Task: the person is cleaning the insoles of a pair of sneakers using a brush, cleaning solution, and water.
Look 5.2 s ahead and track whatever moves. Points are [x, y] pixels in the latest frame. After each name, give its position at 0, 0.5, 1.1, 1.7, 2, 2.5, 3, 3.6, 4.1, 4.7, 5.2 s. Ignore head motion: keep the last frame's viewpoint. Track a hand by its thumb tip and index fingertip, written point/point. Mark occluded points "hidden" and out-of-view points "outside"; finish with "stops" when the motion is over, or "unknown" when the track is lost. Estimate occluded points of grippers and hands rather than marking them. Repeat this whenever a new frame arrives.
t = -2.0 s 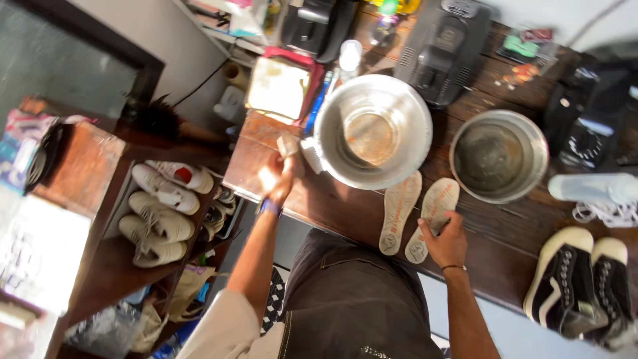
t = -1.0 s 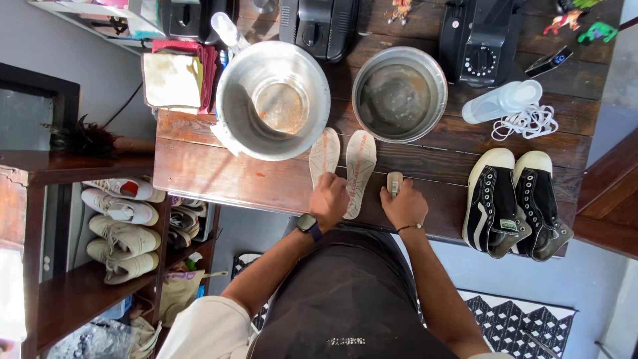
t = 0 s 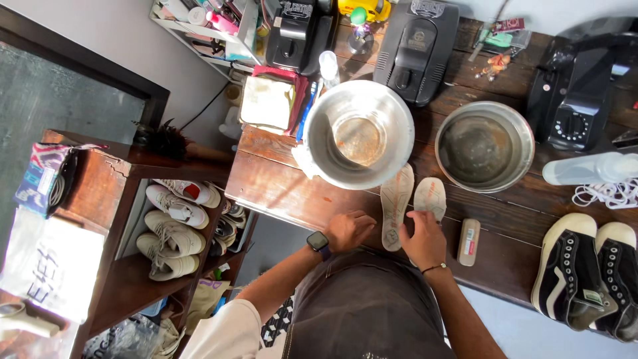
wooden scrub brush: [469, 241] [469, 241] [469, 241] [469, 241] [469, 241] [469, 241] [469, 241] [462, 234] [461, 154] [494, 141] [540, 134]
small foam pump bottle: [329, 70] [329, 70] [331, 158] [417, 250] [437, 251] [424, 249] [401, 235] [372, 217] stops
clear plastic bottle cap: [328, 60] [328, 60] [349, 158] [426, 251] [449, 253] [435, 245] [501, 206] [493, 206] stops
left hand: [373, 226]/[375, 222] [314, 223]/[320, 224] [303, 189]/[302, 173] [414, 263]/[416, 244] [435, 268]/[429, 251] [435, 265]/[437, 235] [413, 249]/[413, 224] [385, 243]/[369, 203] [383, 235]/[369, 210] [381, 231]/[368, 210] [379, 230]/[368, 211]
right hand: [404, 225]/[412, 216] [321, 109]/[328, 111] [328, 156]/[342, 140] [419, 237]/[424, 247] [443, 239]/[444, 253] [446, 234]/[444, 243] [485, 211]/[521, 202] [460, 244]/[475, 239] [460, 157]/[470, 141] [487, 153]/[505, 130] [527, 148]/[556, 149]

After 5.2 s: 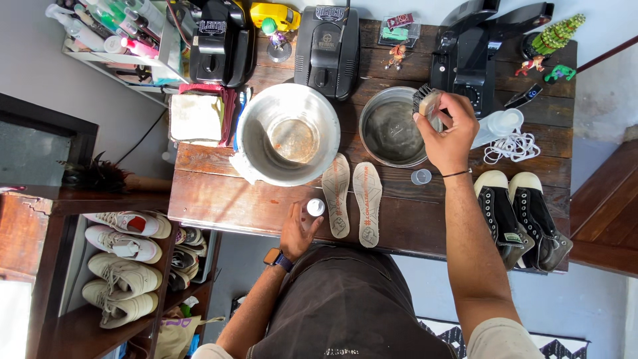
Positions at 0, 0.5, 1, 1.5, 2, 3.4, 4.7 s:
wooden scrub brush: [429, 103] [434, 99] [424, 118] [422, 119] [411, 129] [302, 130] [416, 205]
small foam pump bottle: [315, 207] [315, 207] [315, 207] [315, 207] [315, 207] [315, 207] [372, 214]
left hand: [322, 219]/[309, 202] [322, 219]/[309, 202] [320, 219]/[308, 201] [318, 221]/[306, 201] [316, 220]/[305, 198] [272, 228]/[270, 211] [383, 225]/[367, 216]
right hand: [418, 115]/[437, 111] [421, 111]/[442, 104] [411, 122]/[420, 119] [398, 125]/[410, 123] [393, 130]/[404, 126] [297, 131]/[310, 117] [368, 239]/[381, 192]

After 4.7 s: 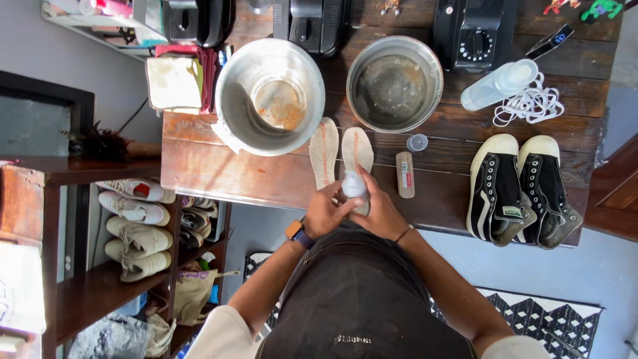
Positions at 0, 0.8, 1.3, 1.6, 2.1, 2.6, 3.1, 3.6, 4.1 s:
beige insole with orange lettering: [357, 160] [335, 180] [330, 192] [332, 194] [340, 188] [346, 173] [349, 153] [346, 166] [347, 180]
small foam pump bottle: [353, 186] [386, 199] [358, 180] [362, 179] [361, 186] [360, 207] [350, 222] [366, 203] [380, 173]
left hand: [360, 200]/[345, 190] [344, 187]/[346, 161] [332, 184]/[351, 190] [335, 183]/[356, 191] [337, 166]/[359, 181] [333, 155]/[366, 162] [329, 133]/[368, 140] [327, 148]/[366, 155] [334, 157]/[364, 165]
right hand: [342, 215]/[358, 165] [372, 205]/[390, 171] [348, 185]/[349, 157] [351, 184]/[353, 158] [347, 193]/[353, 169] [343, 210]/[352, 186] [337, 227]/[339, 199] [345, 206]/[354, 182] [363, 177]/[377, 154]

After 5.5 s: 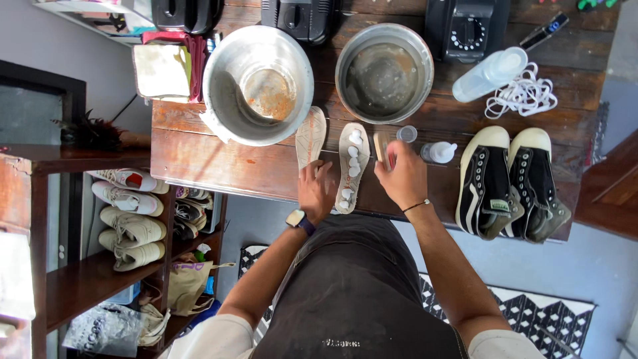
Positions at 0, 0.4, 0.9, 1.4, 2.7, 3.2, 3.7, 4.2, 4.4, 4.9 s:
wooden scrub brush: [380, 150] [377, 80] [367, 90] [369, 120] [336, 180] [338, 181] [331, 180] [324, 179] [335, 164] [349, 154]
beige insole with orange lettering: [352, 168] [352, 168] [348, 159] [338, 169] [340, 166] [338, 170] [338, 170] [337, 168] [329, 171] [329, 172]
beige insole with orange lettering: [310, 145] [298, 150] stops
left hand: [333, 183]/[331, 162] [320, 184]/[316, 170] [338, 205]/[323, 160] [310, 196]/[308, 161] [320, 195]/[315, 175] [317, 197]/[315, 176] [316, 196]/[312, 177] [313, 197]/[306, 168] [310, 195]/[297, 163] [312, 197]/[298, 165]
right hand: [378, 163]/[389, 158] [378, 96]/[379, 78] [378, 91]/[370, 92] [364, 131]/[374, 113] [325, 185]/[336, 166] [325, 187]/[341, 165] [324, 182]/[333, 169] [317, 179]/[325, 160] [326, 169]/[340, 149] [327, 169]/[343, 149]

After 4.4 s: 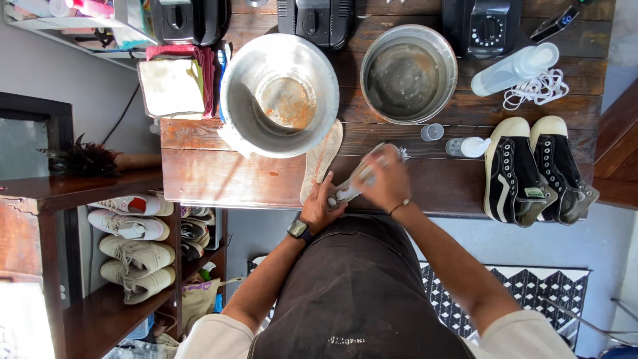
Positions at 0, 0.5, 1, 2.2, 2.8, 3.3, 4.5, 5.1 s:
wooden scrub brush: [367, 170] [378, 158] [378, 158] [397, 168] [394, 172] [391, 170] [384, 155] [388, 156]
right hand: [359, 176]/[374, 155] [358, 175]/[375, 154] [358, 174]/[373, 152] [365, 188]/[380, 166] [371, 179]/[394, 162] [364, 189]/[375, 166] [367, 163]/[388, 144] [366, 163]/[390, 141]

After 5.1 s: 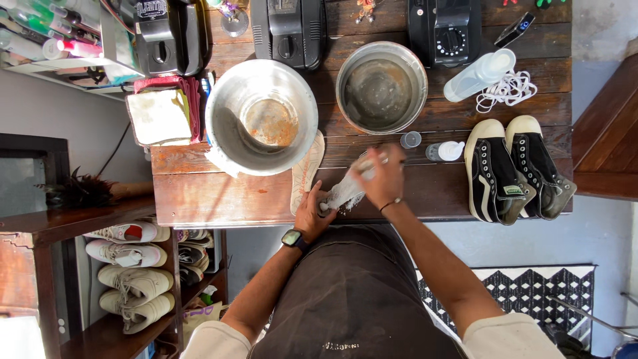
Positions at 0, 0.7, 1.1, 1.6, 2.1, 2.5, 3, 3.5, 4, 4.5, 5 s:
wooden scrub brush: [369, 164] [353, 178] [343, 188] [363, 168] [352, 178] [370, 158] [340, 191] [359, 175] [359, 180] [356, 190] [386, 171]
right hand: [349, 172]/[369, 150] [343, 180]/[358, 159] [332, 201]/[339, 174] [346, 176]/[363, 152] [335, 202]/[341, 174] [348, 175]/[364, 154] [332, 207]/[335, 179] [344, 178]/[365, 158] [338, 197]/[344, 172] [346, 195]/[358, 171] [360, 189]/[375, 168]

